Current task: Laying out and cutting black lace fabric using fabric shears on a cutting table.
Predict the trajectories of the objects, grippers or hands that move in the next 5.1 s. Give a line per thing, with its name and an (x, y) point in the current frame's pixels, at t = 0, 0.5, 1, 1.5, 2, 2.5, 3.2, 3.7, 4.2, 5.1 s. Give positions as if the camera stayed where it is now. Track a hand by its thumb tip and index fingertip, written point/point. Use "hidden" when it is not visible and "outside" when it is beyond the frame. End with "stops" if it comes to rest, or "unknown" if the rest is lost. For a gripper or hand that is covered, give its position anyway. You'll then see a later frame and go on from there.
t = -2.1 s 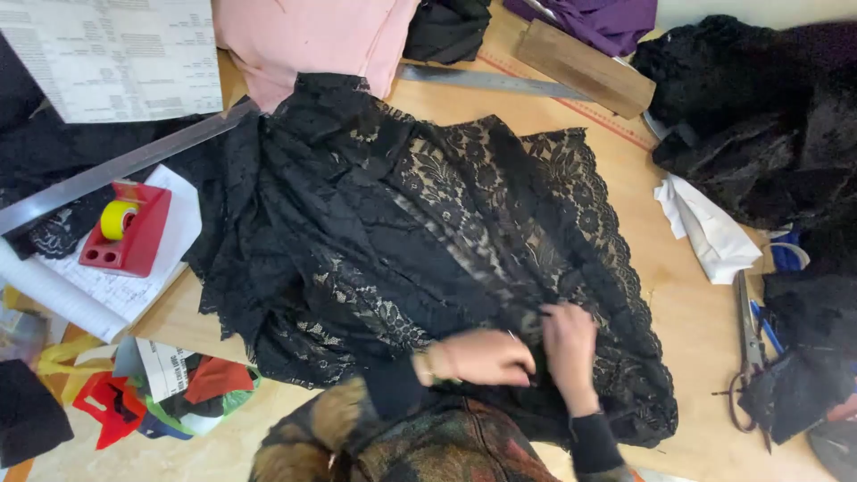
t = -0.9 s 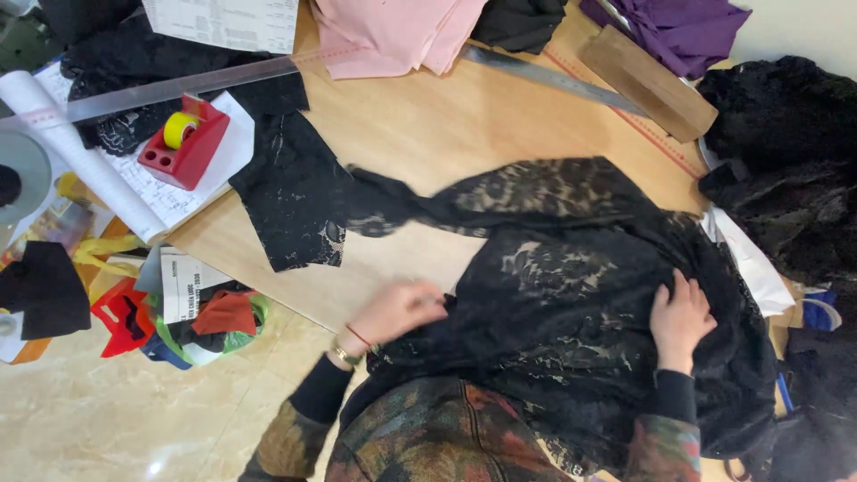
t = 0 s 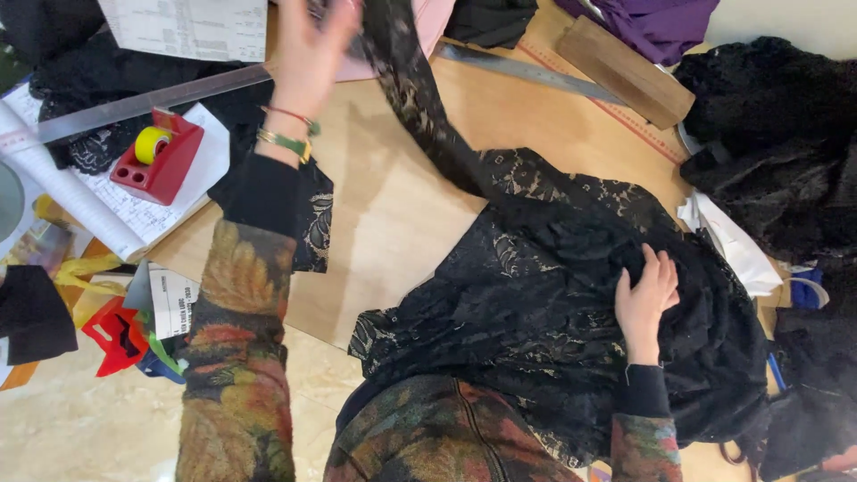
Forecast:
large black lace fabric: (562, 301) (569, 304) (573, 289) (550, 260) (553, 259) (568, 279) (479, 254) (469, 277) (451, 275) (447, 294)
left hand: (349, 1)/outside (475, 274)/(463, 267) (428, 285)/(425, 288) (354, 206)/(349, 200) (334, 147)/(332, 148) (436, 273)/(439, 257) (465, 222)/(459, 188) (312, 201)/(311, 206) (480, 181)/(486, 143) (439, 274)/(459, 223)
right hand: (627, 272)/(646, 247) (543, 252)/(555, 220) (693, 121)/(700, 121) (764, 79)/(778, 109) (748, 111)/(749, 104) (582, 297)/(609, 263) (512, 404)/(506, 389) outside (648, 367)/(693, 348) outside

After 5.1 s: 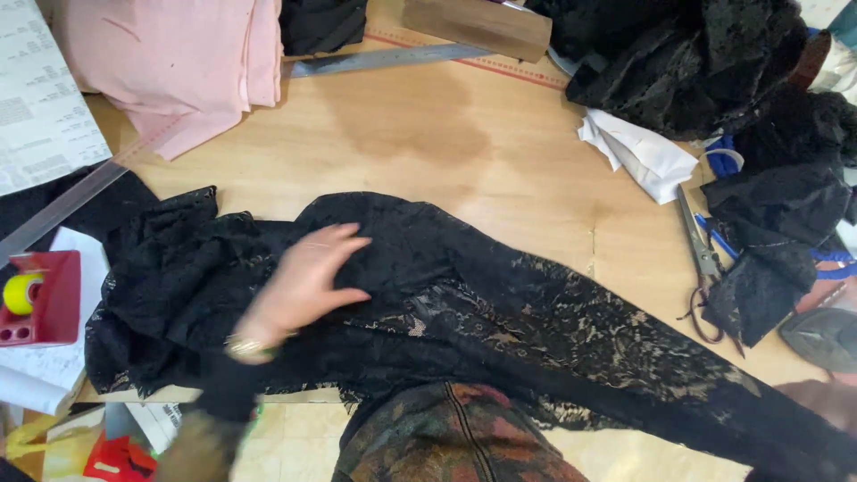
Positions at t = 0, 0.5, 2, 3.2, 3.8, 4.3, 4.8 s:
large black lace fabric: (402, 301) (389, 357) (377, 224) (373, 219) (378, 224) (423, 192) (375, 208)
cut black lace pattern piece: (770, 241) (770, 241) (770, 241) (770, 241) (770, 241) (770, 241) (779, 226)
left hand: (367, 298)/(366, 242) (256, 334)/(267, 331) (282, 157)/(267, 122) (380, 227)/(367, 225) (342, 99)/(319, 76) (437, 202)/(427, 158) (415, 243)/(395, 190)
right hand: (780, 444)/(796, 432) (823, 481)/(836, 467) (567, 234)/(586, 211) (552, 298)/(560, 278) (565, 281)/(579, 258) (610, 289)/(633, 270) (711, 281)/(729, 286)

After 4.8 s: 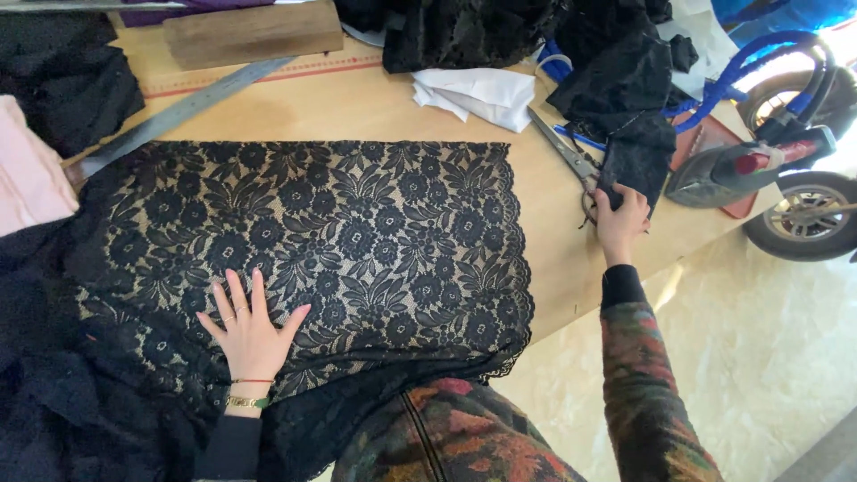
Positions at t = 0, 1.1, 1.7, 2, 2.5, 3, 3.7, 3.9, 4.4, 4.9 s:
large black lace fabric: (274, 261) (274, 261) (274, 261) (274, 261) (274, 261) (274, 261) (274, 261) (274, 261) (260, 289) (238, 303)
cut black lace pattern piece: (627, 120) hidden (407, 241) (394, 241) (402, 240) (384, 270) (368, 301) (368, 316) (382, 325) (367, 327)
left hand: (307, 309)/(258, 270) (404, 317)/(362, 259) (390, 286)/(395, 287) (374, 278)/(394, 275) (399, 289)/(408, 288) (353, 317)/(352, 308) (397, 361)/(387, 347) (362, 369)/(368, 364) (388, 381)/(388, 375) (388, 380)/(397, 375)

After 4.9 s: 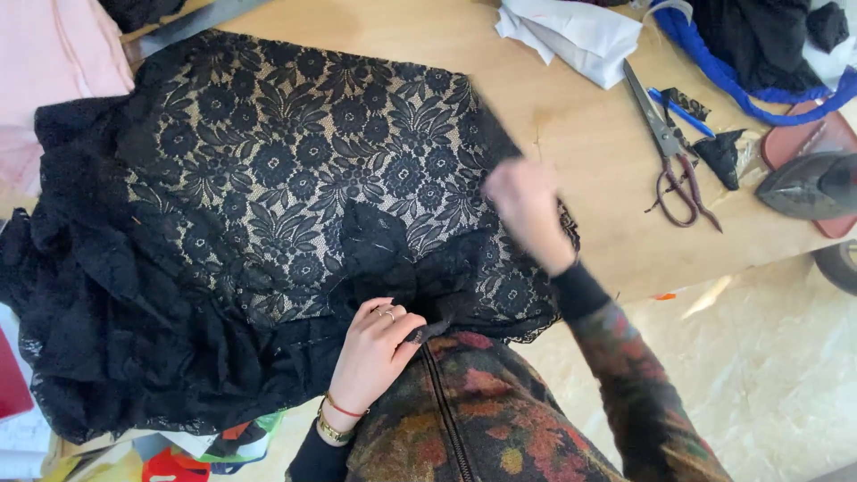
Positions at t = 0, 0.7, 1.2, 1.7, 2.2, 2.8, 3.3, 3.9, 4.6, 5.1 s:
large black lace fabric: (274, 221) (266, 228) (248, 238) (240, 247) (235, 249) (235, 246) (259, 228) (236, 254) stops
cut black lace pattern piece: (402, 274) (391, 276) (398, 304) (389, 309) (384, 310) (419, 304) (400, 275) (405, 271) (462, 205) (465, 133)
left hand: (410, 330)/(420, 327) (418, 333)/(425, 325) (384, 273)/(415, 261) (337, 257)/(415, 253) (329, 255)/(413, 248) (410, 285)/(434, 246) (448, 354)/(463, 286) (424, 308)/(422, 313) (357, 209)/(355, 193) (296, 148)/(282, 121)
right hand: (500, 175)/(495, 182) (445, 266)/(445, 266) (419, 312)/(416, 315) (402, 328)/(402, 332) (403, 330)/(399, 332) (524, 199)/(524, 201) (554, 143)/(561, 125) (454, 301)/(430, 240) (602, 157)/(606, 162) (679, 189)/(655, 165)

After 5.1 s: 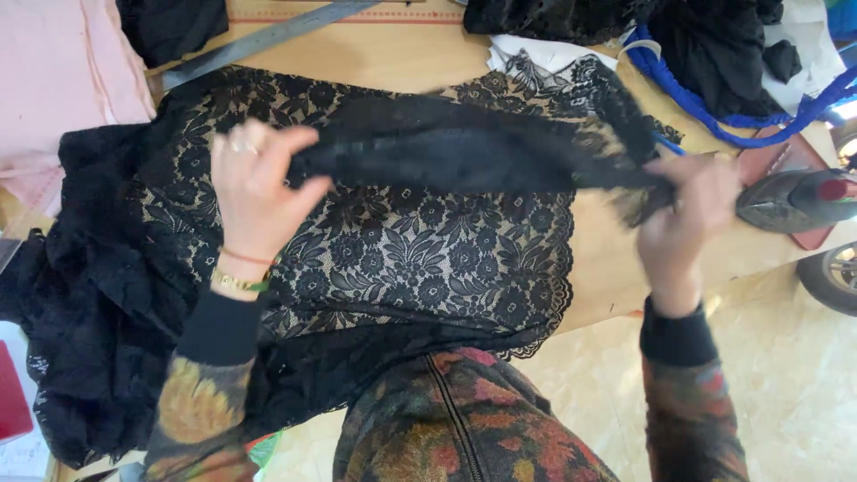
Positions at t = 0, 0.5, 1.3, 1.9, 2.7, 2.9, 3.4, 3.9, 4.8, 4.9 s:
cut black lace pattern piece: (475, 150) (426, 185) (418, 205) (407, 247) (416, 259) (415, 250) (424, 176) (426, 196) (394, 204) (393, 203)
left hand: (321, 166)/(311, 140) (307, 244)/(302, 236) (286, 244)/(291, 250) (245, 238)/(257, 251) (276, 252)/(284, 253) (290, 220)/(294, 218) (268, 160)/(273, 157) (275, 207)/(276, 203) (256, 234)/(257, 229) (249, 240)/(250, 233)
right hand: (668, 197)/(645, 176) (517, 274)/(506, 263) (550, 247)/(546, 258) (558, 228)/(551, 241) (535, 270)/(542, 256) (540, 233)/(549, 228) (548, 261)/(544, 260) (529, 253)/(531, 250) (474, 180)/(483, 175) (474, 185)/(485, 184)

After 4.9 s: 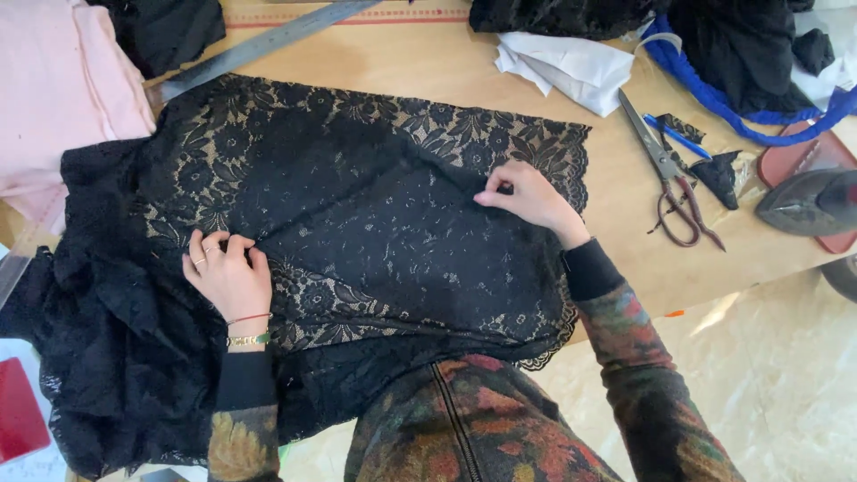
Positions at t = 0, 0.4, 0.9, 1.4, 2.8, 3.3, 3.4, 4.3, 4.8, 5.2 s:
large black lace fabric: (288, 288) (288, 288) (288, 288) (306, 286) (350, 315) (352, 327) (356, 328) (362, 336) stops
cut black lace pattern piece: (395, 214) (395, 221) (407, 215) (409, 212) (430, 225) (419, 216) (422, 217) (423, 226) stops
crumpled white cloth: (566, 68) (566, 68) (566, 68) (566, 68) (566, 68) (582, 69) (584, 75) (594, 86) stops
left hand: (250, 254)/(251, 248) (321, 240)/(319, 226) (309, 208)/(291, 190) (283, 140)/(255, 123) (551, 334)/(545, 311) (540, 304)/(541, 303) (539, 303)/(541, 302) (562, 317)/(557, 306) (567, 307)/(565, 308) (570, 308)/(565, 308)
right hand: (478, 195)/(489, 193) (469, 184)/(475, 177) (499, 131)/(508, 115) (520, 173)/(532, 152) (589, 196)/(591, 179) (595, 101)/(597, 79) (598, 111)/(605, 93) (572, 190)/(567, 193) (569, 207)/(572, 200) (573, 206)/(577, 200)

